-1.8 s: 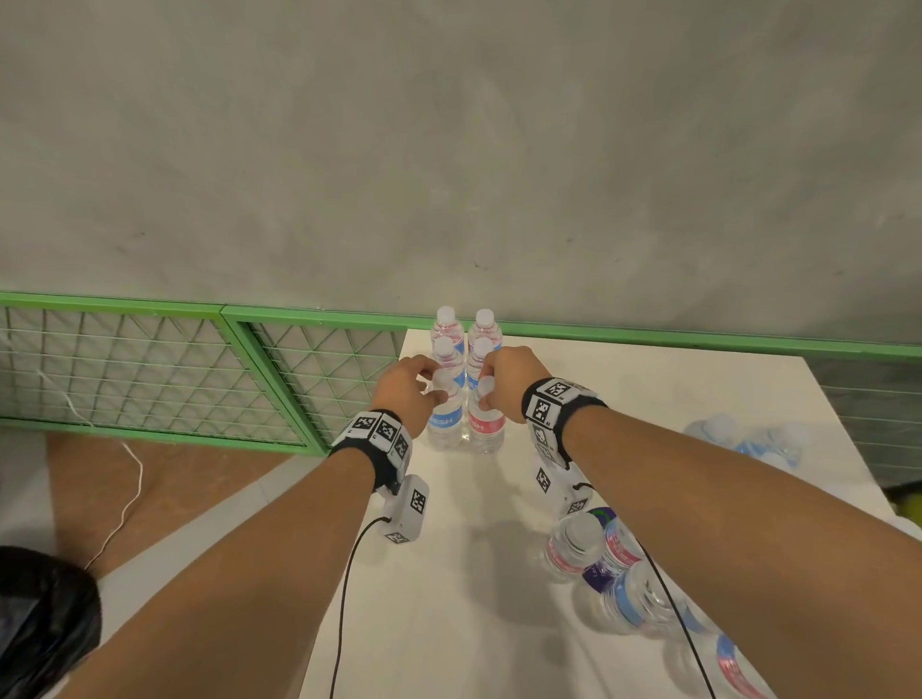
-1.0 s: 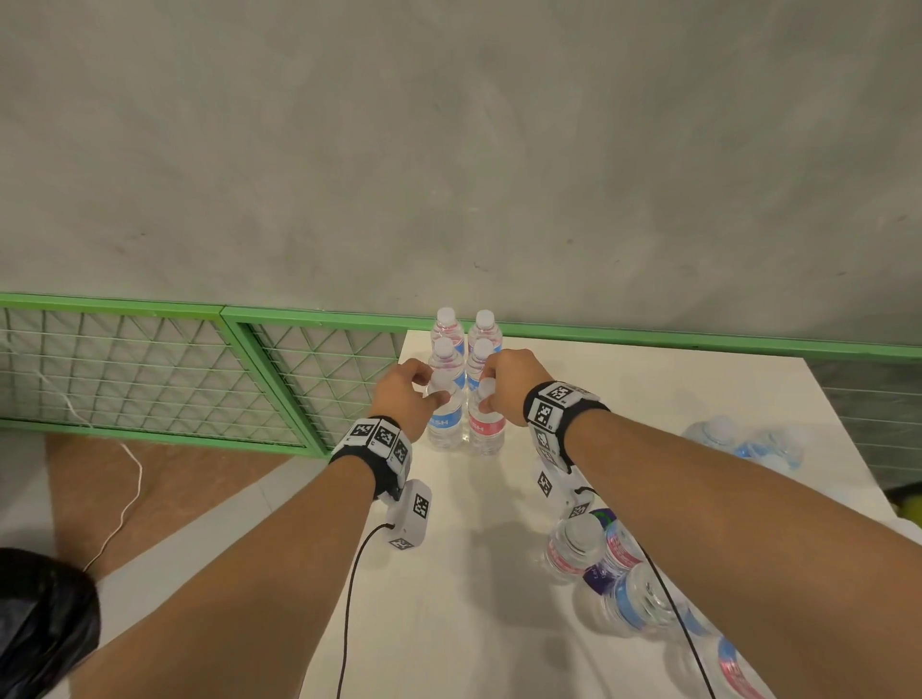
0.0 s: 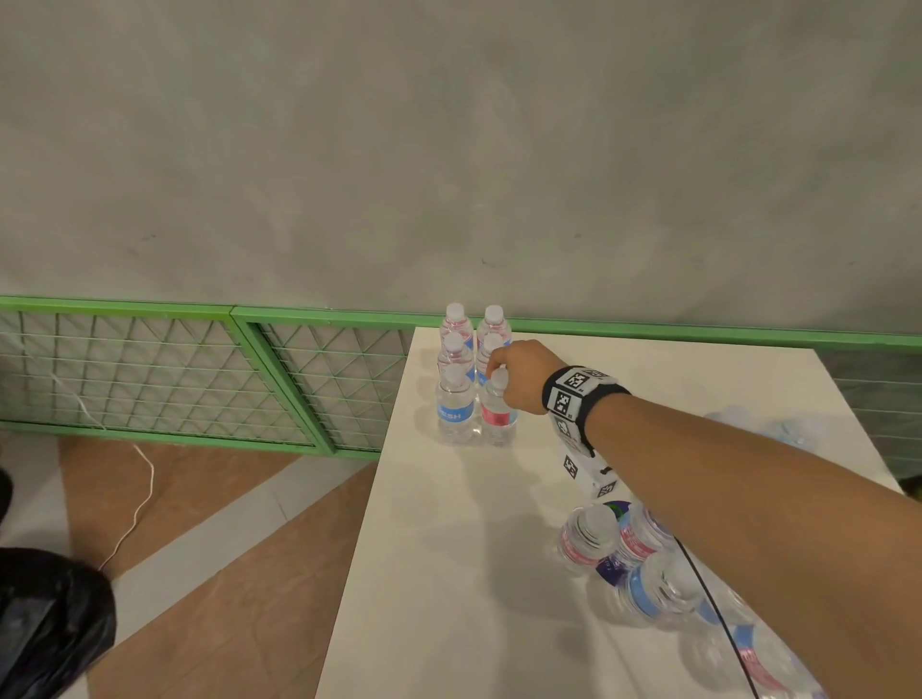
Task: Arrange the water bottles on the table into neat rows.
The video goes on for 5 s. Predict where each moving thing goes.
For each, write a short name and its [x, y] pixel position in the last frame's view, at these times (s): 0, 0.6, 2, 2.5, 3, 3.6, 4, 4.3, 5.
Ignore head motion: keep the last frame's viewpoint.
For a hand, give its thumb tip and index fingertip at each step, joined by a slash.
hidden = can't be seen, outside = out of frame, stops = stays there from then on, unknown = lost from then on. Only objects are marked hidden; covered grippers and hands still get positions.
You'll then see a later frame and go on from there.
clear water bottle with blue and pink label: hidden hidden hidden outside outside [761, 626] [616, 324] [581, 357] [539, 355]
clear water bottle with blue and pink label: hidden hidden hidden outside outside outside [749, 317] [642, 353] [596, 350]

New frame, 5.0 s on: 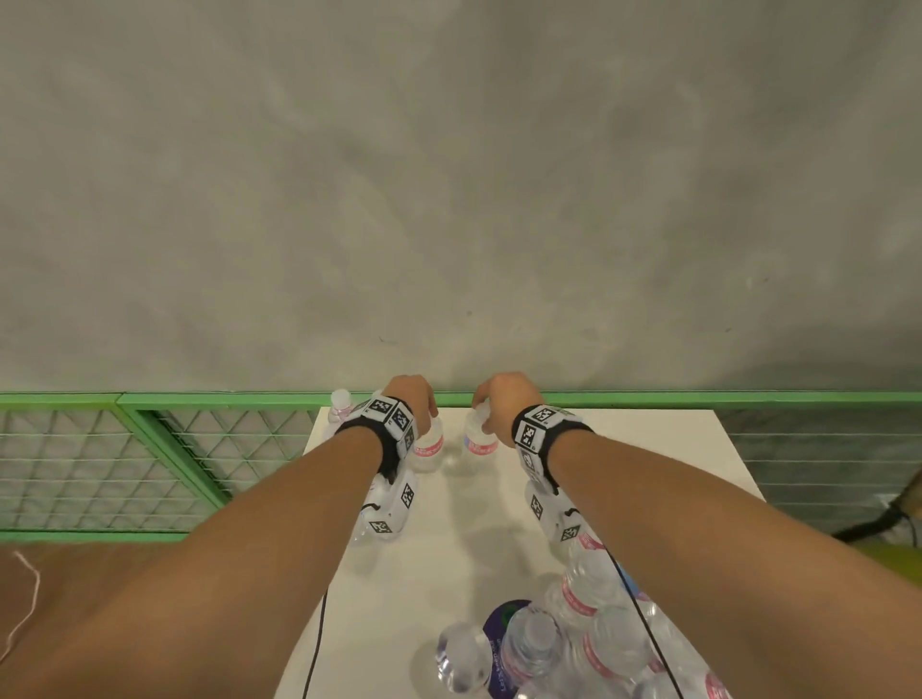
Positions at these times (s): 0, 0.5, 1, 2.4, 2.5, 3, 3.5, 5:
clear water bottle with blue and pink label: [480, 437] [479, 443] [477, 445] hidden hidden hidden hidden [458, 425]
left hand: [422, 422]/[435, 417] [420, 411]/[432, 395] [423, 407]/[436, 396] unknown

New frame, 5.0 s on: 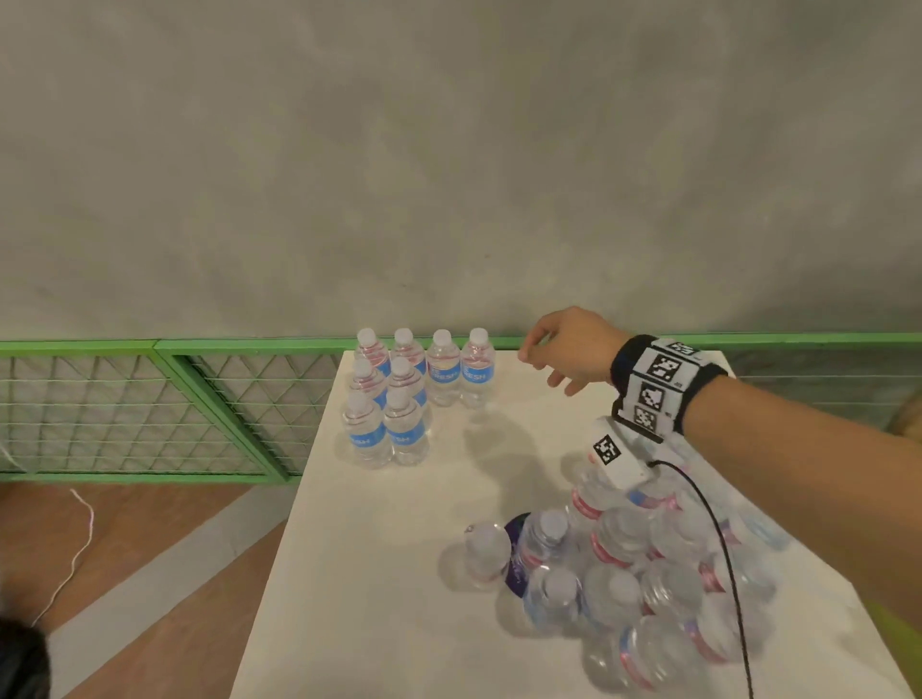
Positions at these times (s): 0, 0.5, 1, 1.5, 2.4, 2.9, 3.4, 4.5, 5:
clear water bottle with blue and pink label: [648, 656] [648, 656] [664, 667] outside [466, 423] [449, 411] [450, 408] stops
clear water bottle with blue and pink label: [725, 627] [725, 627] [731, 650] outside [513, 421] [486, 402] stops

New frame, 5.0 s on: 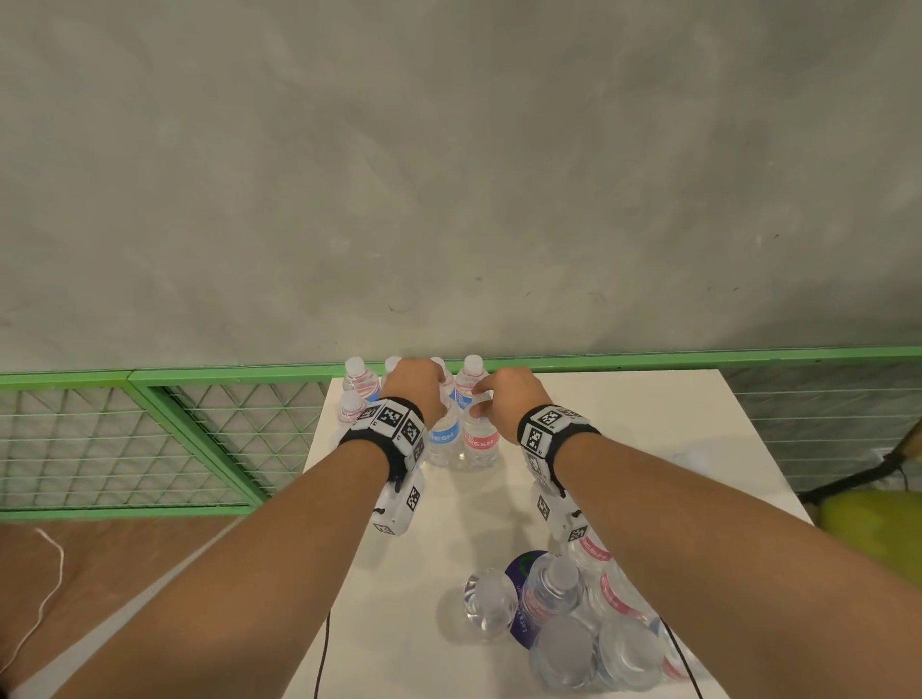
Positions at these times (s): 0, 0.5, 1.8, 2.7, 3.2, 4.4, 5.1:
clear water bottle with blue and pink label: [481, 435] hidden hidden [475, 416] stops
clear water bottle with blue and pink label: [688, 649] [688, 649] [688, 649] [688, 649] [688, 649] [685, 599] [440, 499]
clear water bottle with blue and pink label: [760, 629] [760, 629] [760, 629] [760, 629] [760, 629] [905, 635] [516, 484]

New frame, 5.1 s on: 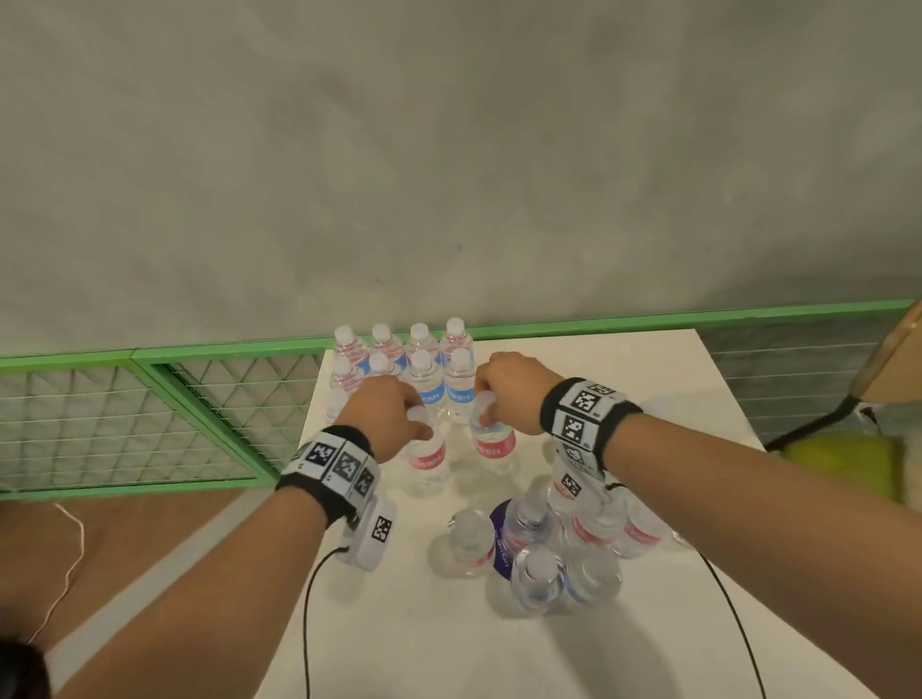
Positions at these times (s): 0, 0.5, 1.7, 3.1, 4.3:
clear water bottle with blue and pink label: [425, 450] [430, 422] stops
clear water bottle with blue and pink label: [493, 434] [468, 418] [464, 419] hidden hidden
left hand: [434, 433]/[421, 415] [421, 400]/[436, 385] [439, 388]/[420, 369] unknown
right hand: [482, 420]/[485, 397] [466, 406]/[469, 385] [463, 407]/[469, 395] unknown

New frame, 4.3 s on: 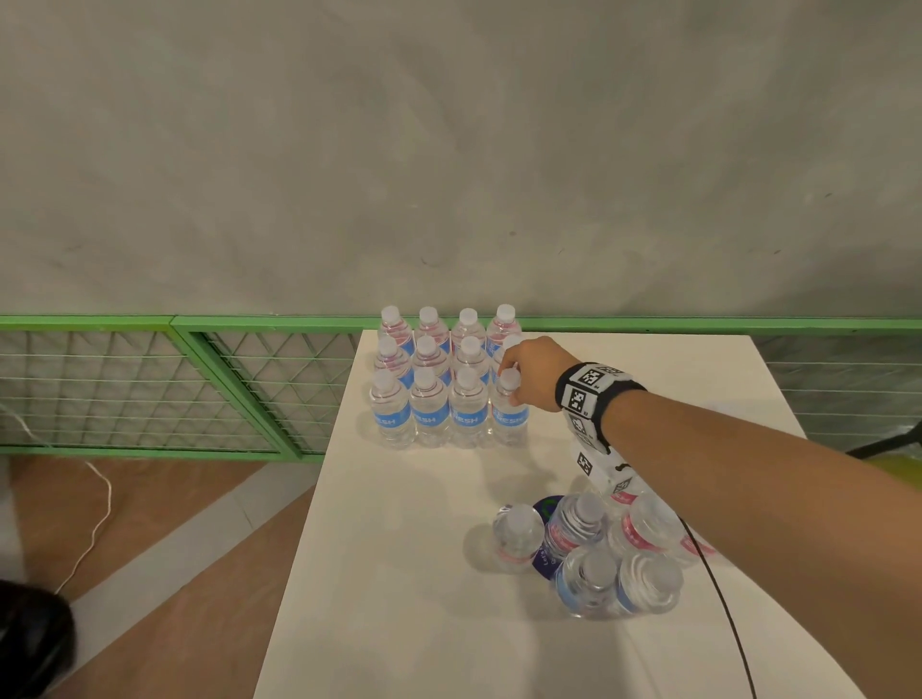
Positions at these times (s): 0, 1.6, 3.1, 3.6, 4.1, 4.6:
clear water bottle with blue and pink label: [586, 581] [586, 581] [578, 318] [547, 356] [544, 353] [546, 366]
clear water bottle with blue and pink label: [647, 582] [647, 582] [636, 311] [591, 360] stops

